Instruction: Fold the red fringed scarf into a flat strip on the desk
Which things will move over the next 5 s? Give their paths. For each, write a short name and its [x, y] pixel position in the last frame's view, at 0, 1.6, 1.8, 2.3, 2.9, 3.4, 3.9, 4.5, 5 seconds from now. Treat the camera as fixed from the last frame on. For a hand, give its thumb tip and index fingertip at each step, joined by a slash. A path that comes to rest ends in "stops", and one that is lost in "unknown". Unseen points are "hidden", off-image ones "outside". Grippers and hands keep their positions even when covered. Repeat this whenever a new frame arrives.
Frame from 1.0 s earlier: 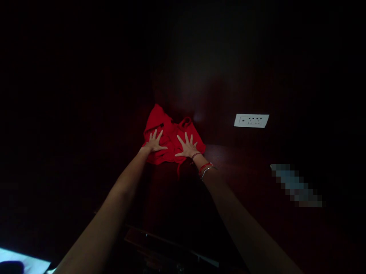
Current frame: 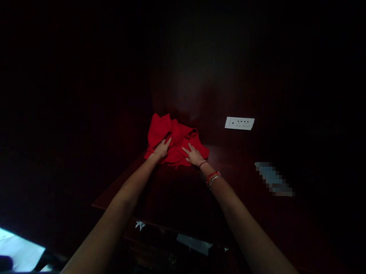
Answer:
red fringed scarf: [182, 151] [213, 166] [212, 166] [210, 168] [215, 164] [211, 159] [232, 161] [230, 168] [251, 176]
bunch of red cloth: [163, 131] [160, 138] [161, 136] [161, 137] [161, 137] [165, 138] [169, 139] [170, 139] [175, 143]
left hand: [166, 150]/[170, 138] [171, 143]/[171, 129] [173, 145]/[174, 130] [161, 149]/[158, 133] [161, 148]/[161, 130] unknown
right hand: [186, 160]/[183, 148] [243, 152]/[243, 150] [216, 162]/[218, 149] [213, 160]/[213, 159] [213, 148]/[213, 140] [207, 143]/[206, 143] [287, 129]/[284, 127] [204, 145]/[204, 142] [284, 131]/[280, 128]

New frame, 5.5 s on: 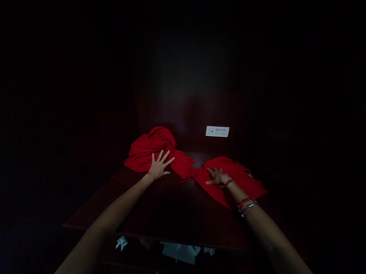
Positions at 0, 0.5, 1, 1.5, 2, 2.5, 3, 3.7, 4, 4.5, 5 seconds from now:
red fringed scarf: [230, 180] [222, 186] [222, 186] [222, 186] [222, 186] [216, 185] [200, 193] [192, 162] [185, 172] [184, 168] [183, 180]
bunch of red cloth: [157, 151] [156, 149] [155, 143] [155, 143] [153, 147] [152, 152] stops
left hand: [170, 173]/[175, 159] [154, 165]/[151, 148] [149, 157]/[146, 145] [148, 156]/[146, 149] [142, 167]/[138, 158] [176, 193]/[181, 190] [172, 191]/[174, 177] [138, 182]/[138, 175] [158, 183]/[162, 177] [163, 166]/[164, 157] [166, 177]/[168, 171]
right hand: [207, 184]/[206, 168] [170, 166]/[177, 147] [156, 154]/[164, 140] [156, 154]/[164, 141] [177, 163]/[180, 150] [225, 158]/[221, 156] unknown

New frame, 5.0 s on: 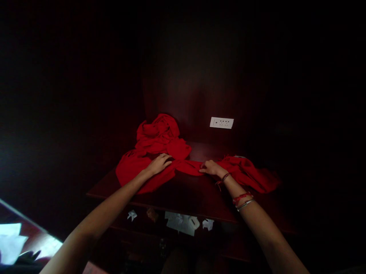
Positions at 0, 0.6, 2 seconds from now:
red fringed scarf: [186, 167] [177, 170] [192, 159]
left hand: [171, 162]/[173, 157] [157, 154]/[159, 135] [164, 154]/[162, 142]
right hand: [199, 170]/[200, 168] [172, 152]/[176, 140] [201, 160]/[204, 153]

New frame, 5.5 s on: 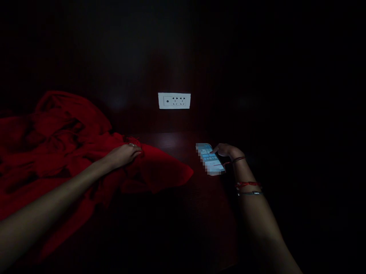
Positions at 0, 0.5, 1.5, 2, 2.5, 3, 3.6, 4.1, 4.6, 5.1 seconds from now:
red fringed scarf: hidden [111, 173] [98, 178] [102, 187] [101, 176] [114, 182] [125, 184] [116, 186] [98, 197] [91, 195]
right hand: [214, 154]/[212, 154] [204, 137]/[202, 128] [161, 129]/[161, 128] [150, 148]/[151, 152] [146, 147]/[148, 149] [144, 184]/[142, 164] [146, 173]/[146, 168] [139, 175]/[135, 174] [121, 186]/[123, 184] [143, 179]/[137, 174]

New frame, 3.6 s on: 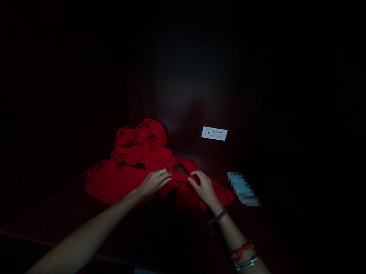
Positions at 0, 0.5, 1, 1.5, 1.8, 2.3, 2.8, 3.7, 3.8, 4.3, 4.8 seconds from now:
red fringed scarf: [174, 183] [170, 181] [160, 184] [157, 182] [162, 172] [155, 180] [145, 166] [138, 158] [140, 157] [139, 176] [148, 182]
left hand: [171, 179]/[172, 177] [166, 174]/[168, 175] [171, 175]/[172, 177] [172, 173]/[173, 176] [154, 156]/[155, 159] [154, 142]/[154, 144] [145, 123]/[144, 127] [102, 112]/[101, 113] [98, 110]/[97, 111] [99, 120]/[94, 117] [172, 157]/[172, 160]
right hand: [190, 179]/[190, 176] [186, 179]/[182, 178] [175, 181]/[175, 181] [187, 183]/[184, 178] [207, 180]/[200, 172] [180, 185]/[179, 174] [166, 165]/[167, 161] [196, 169]/[198, 173] [204, 169]/[208, 169] [207, 190]/[206, 192] [206, 164]/[205, 169]

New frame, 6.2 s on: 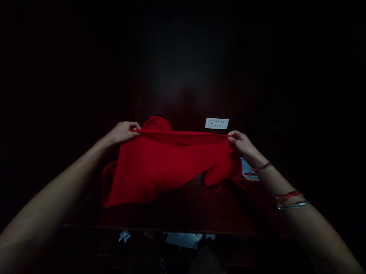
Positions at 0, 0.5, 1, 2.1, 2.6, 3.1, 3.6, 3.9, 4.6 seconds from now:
red fringed scarf: [169, 160] [178, 160] [180, 178] [174, 178] [175, 184] [175, 183] [177, 179] [175, 184] [178, 181]
left hand: [140, 133]/[139, 133] [124, 135]/[118, 133] [124, 154]/[122, 149] [158, 154]/[159, 151] [182, 170]/[185, 167] [190, 173]/[192, 164] [180, 154]/[179, 156] [186, 163]/[185, 164] [188, 162]/[188, 166]
right hand: [228, 139]/[228, 138] [247, 137]/[247, 137] [245, 157]/[248, 160] [219, 164]/[220, 167] [215, 162]/[214, 163] [215, 162]/[214, 164] [222, 161]/[222, 163] [212, 165]/[211, 159] [217, 161]/[215, 163]

